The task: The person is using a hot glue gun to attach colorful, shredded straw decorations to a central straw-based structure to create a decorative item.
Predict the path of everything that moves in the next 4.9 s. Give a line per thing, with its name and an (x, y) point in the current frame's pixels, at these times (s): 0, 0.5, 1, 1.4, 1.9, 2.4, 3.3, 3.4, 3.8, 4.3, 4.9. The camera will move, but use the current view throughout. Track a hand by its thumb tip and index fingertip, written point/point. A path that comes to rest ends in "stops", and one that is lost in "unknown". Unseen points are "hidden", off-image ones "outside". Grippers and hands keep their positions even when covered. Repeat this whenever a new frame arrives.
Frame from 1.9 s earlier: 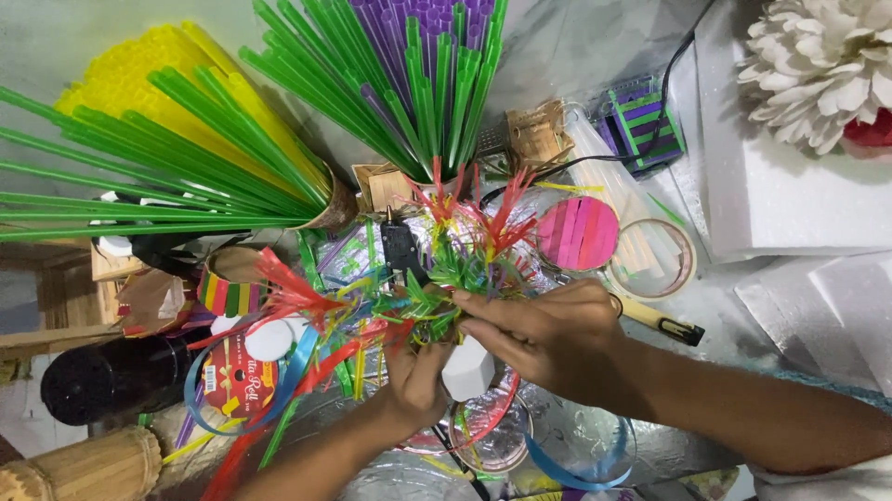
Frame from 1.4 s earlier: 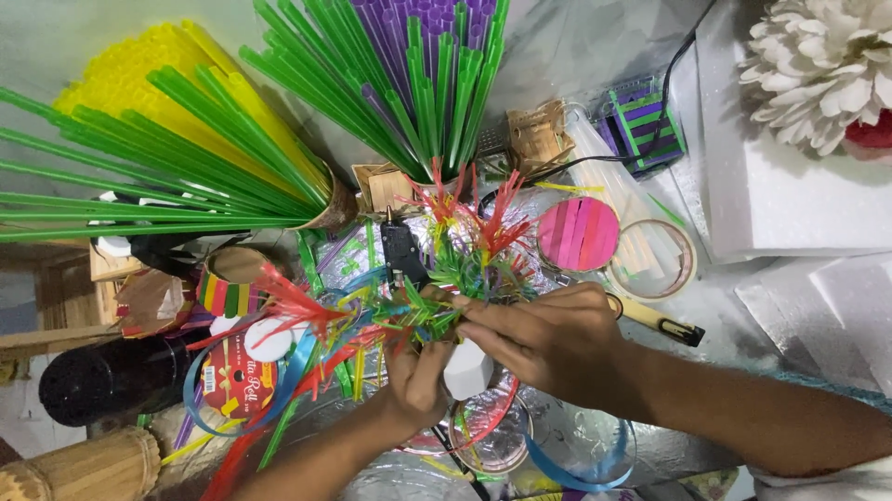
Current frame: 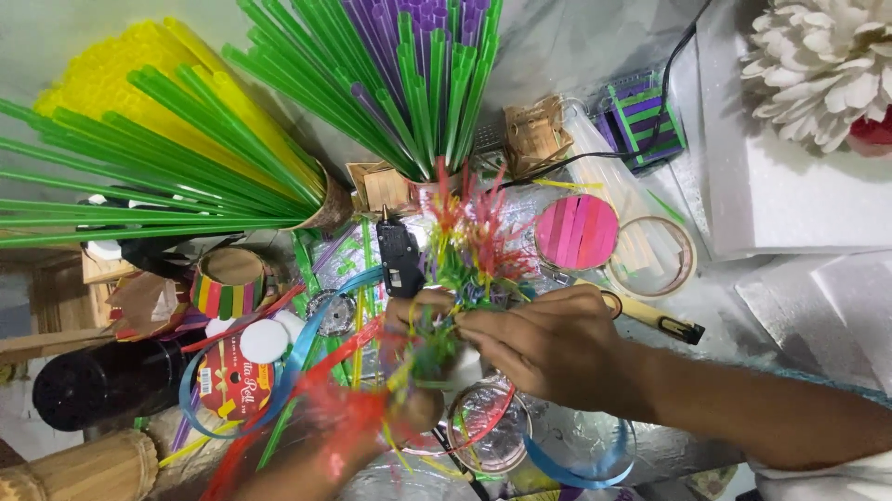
shredded straw flower bouquet: (439, 309) (429, 305) (441, 307) (442, 309) (446, 313) (443, 310) (492, 280) (642, 236) (496, 226) (454, 295) (436, 308)
small white faceted pot: (460, 367) (462, 371) (466, 369) (472, 367) (478, 362) (474, 361) (473, 358) (468, 359) (472, 369) hidden hidden
left hand: (437, 344)/(419, 316) (427, 362)/(438, 323) (420, 371)/(410, 370) (402, 371)/(408, 386) (408, 333)/(424, 337) (405, 339)/(442, 314) (455, 339)/(482, 347) (486, 387)/(493, 366) (493, 400)/(474, 355) (464, 359)/(465, 314) (437, 359)/(444, 330)
right hand: (475, 333)/(464, 324) (456, 342)/(479, 337) (462, 338)/(519, 358) (467, 333)/(516, 359) (470, 326)/(507, 357) (469, 332)/(499, 351) (543, 329)/(564, 299) (609, 328)/(593, 331) (516, 282)/(518, 252) (487, 334)/(485, 309) (474, 323)/(481, 314)

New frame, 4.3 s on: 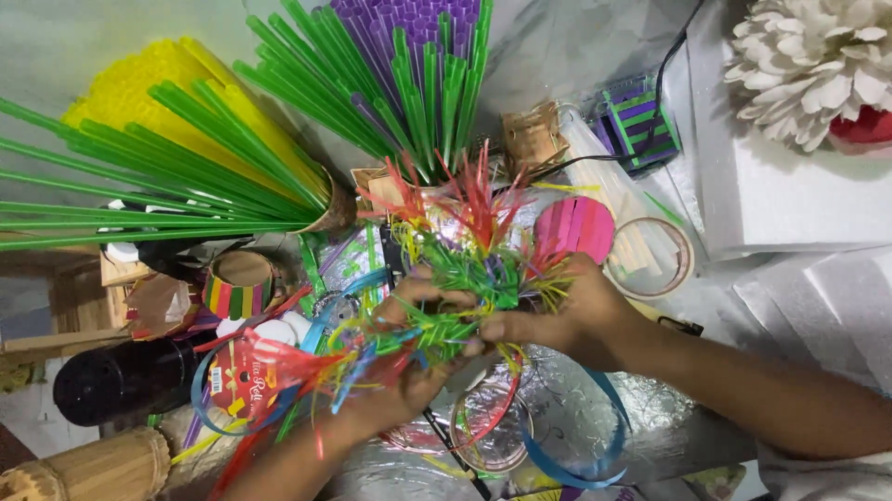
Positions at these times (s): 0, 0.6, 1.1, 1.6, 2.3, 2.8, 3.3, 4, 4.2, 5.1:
shredded straw flower bouquet: (453, 292) (436, 305) (419, 298) (413, 298) (415, 291) (414, 289) (400, 298) (373, 297) (371, 305) (365, 311)
left hand: (462, 352)/(463, 310) (438, 355)/(445, 327) (431, 326)/(438, 320) (444, 324)/(446, 316) (429, 301)/(432, 300) (451, 334)/(466, 320) (436, 348)/(440, 346) (432, 328)/(463, 279) (429, 321)/(469, 287) (421, 298)/(434, 304)
right hand: (486, 330)/(484, 306) (473, 319)/(480, 312) (475, 320)/(470, 299) (480, 313)/(491, 304) (489, 308)/(492, 308) (490, 310)/(497, 308) (477, 308)/(485, 300) (477, 309)/(476, 288) (480, 311)/(470, 297) (473, 302)/(467, 309)

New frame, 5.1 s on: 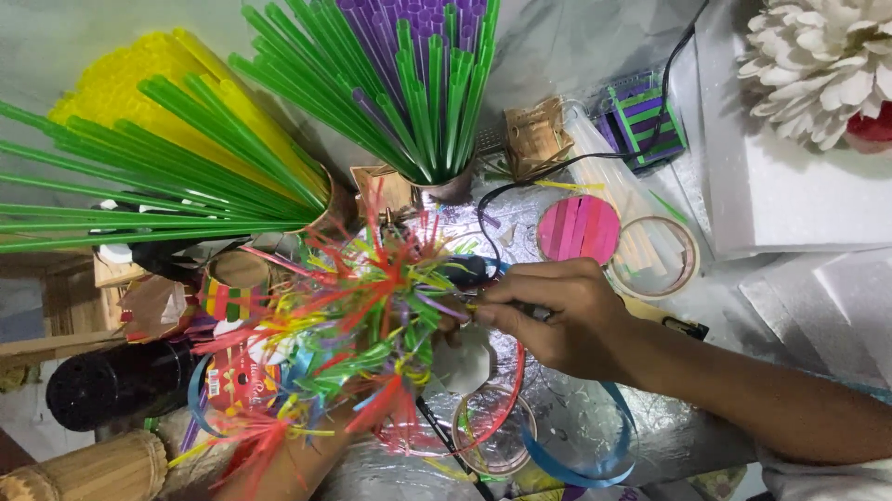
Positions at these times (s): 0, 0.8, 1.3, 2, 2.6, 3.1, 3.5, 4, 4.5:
shredded straw flower bouquet: (365, 313) (368, 304) (374, 305) (376, 310) (374, 314) (365, 291) (347, 267) (352, 273) (385, 238)
left hand: (422, 298)/(435, 305) (413, 348)/(377, 355) (406, 365)/(404, 372) (412, 361)/(416, 360) (427, 350)/(433, 341) (418, 357)/(430, 352) (361, 326)/(376, 334) (418, 339)/(428, 302) (419, 292)/(449, 315)
right hand: (476, 306)/(470, 312) (485, 323)/(489, 325) (477, 315)/(485, 330) (476, 338)/(499, 357) (480, 357)/(470, 355) (478, 339)/(491, 344) (494, 300)/(483, 290) (523, 313)/(502, 311) (565, 293)/(549, 287)

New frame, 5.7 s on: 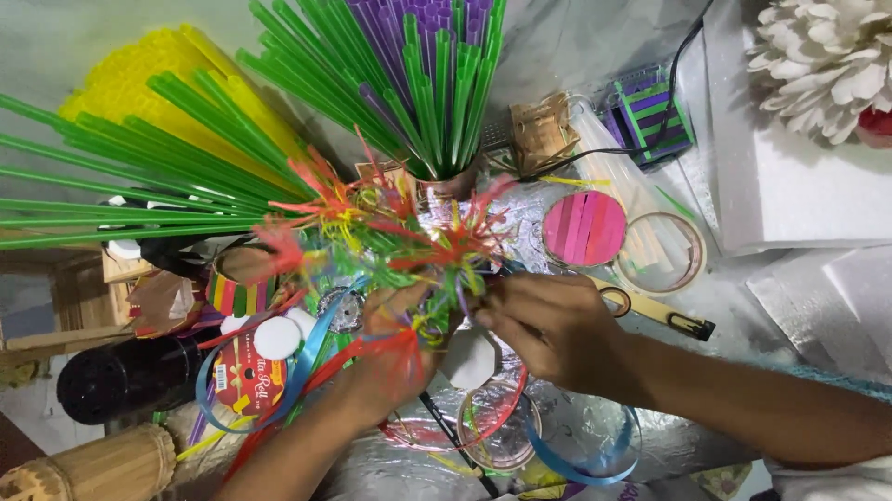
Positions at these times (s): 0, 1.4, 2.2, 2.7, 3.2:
shredded straw flower bouquet: (393, 264) (406, 296) (370, 286) (368, 272) (412, 245)
left hand: (441, 297)/(439, 292) (439, 361)/(447, 341) (361, 327)/(356, 331) (412, 349)/(414, 346) (437, 295)/(468, 276)
right hand: (482, 314)/(481, 312) (491, 311)/(477, 322) (484, 299)/(467, 300) (492, 297)/(478, 287) (570, 253)/(557, 262)

